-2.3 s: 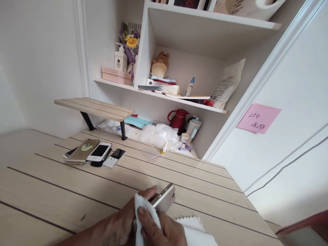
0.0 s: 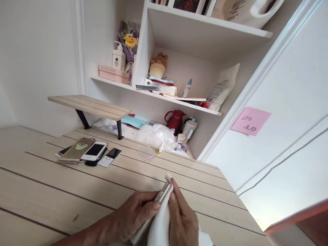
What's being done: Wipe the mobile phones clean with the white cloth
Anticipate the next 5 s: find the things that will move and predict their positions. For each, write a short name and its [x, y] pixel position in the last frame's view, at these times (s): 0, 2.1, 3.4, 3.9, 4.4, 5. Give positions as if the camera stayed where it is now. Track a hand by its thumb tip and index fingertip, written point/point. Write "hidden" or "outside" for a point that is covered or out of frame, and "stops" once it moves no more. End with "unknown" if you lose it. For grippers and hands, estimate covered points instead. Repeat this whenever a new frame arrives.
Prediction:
gold smartphone: [155, 209] [140, 197] [139, 184] [138, 184] [137, 183] [142, 194]
white cloth: [161, 222] [146, 217] [137, 223] [139, 224] [143, 224] [145, 221]
left hand: [163, 206]/[169, 213] [147, 177]/[152, 193] [138, 173]/[144, 178] unknown
right hand: [173, 194]/[171, 181] [150, 221]/[146, 200] [146, 219]/[143, 199] [146, 218]/[144, 197] [149, 217]/[147, 196] [152, 215]/[146, 198]

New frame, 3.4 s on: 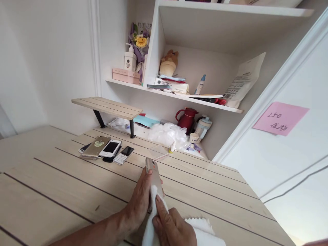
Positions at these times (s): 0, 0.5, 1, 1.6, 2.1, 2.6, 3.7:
gold smartphone: [153, 182] [152, 181] [151, 180] [157, 191] [160, 205] [167, 209] [160, 204]
white cloth: [153, 219] [155, 220] [159, 220] [161, 218] [178, 214] [176, 214] [168, 209]
right hand: [161, 216]/[158, 196] [162, 215]/[159, 194] [165, 214]/[162, 194] [168, 213]/[161, 196] [181, 199]/[178, 182] [187, 196]/[181, 183] [176, 204]/[170, 199]

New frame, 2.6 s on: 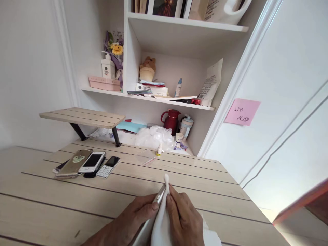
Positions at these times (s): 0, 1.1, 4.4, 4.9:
gold smartphone: [150, 217] [144, 213] [149, 209] [149, 211]
white cloth: [162, 220] [153, 217] hidden hidden
left hand: [162, 203]/[170, 208] [152, 188]/[154, 204] [148, 191]/[155, 195] [153, 191]/[157, 207]
right hand: [172, 199]/[166, 186] [161, 209]/[155, 206] unknown

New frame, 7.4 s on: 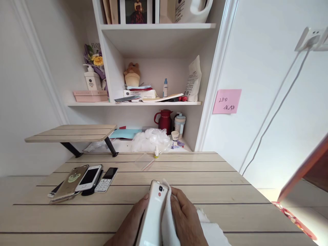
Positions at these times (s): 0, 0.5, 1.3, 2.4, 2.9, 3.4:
gold smartphone: [152, 215] [154, 216] [152, 215] [148, 213] [141, 202] [142, 215]
white cloth: [169, 222] [167, 223] [164, 227] [161, 229] hidden hidden
left hand: [148, 231]/[148, 202] [155, 239]/[153, 208] [150, 207]/[154, 206] [146, 207]/[147, 199] [136, 189]/[146, 200] [144, 187]/[151, 208]
right hand: [170, 192]/[164, 189] [169, 194]/[163, 199] [164, 200]/[162, 210] [162, 203]/[161, 213] unknown

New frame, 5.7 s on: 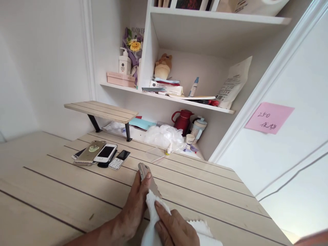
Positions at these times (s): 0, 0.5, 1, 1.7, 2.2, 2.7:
gold smartphone: hidden [150, 192] [152, 210] [168, 207] stops
white cloth: [154, 219] hidden hidden [173, 212] [173, 211] [174, 214]

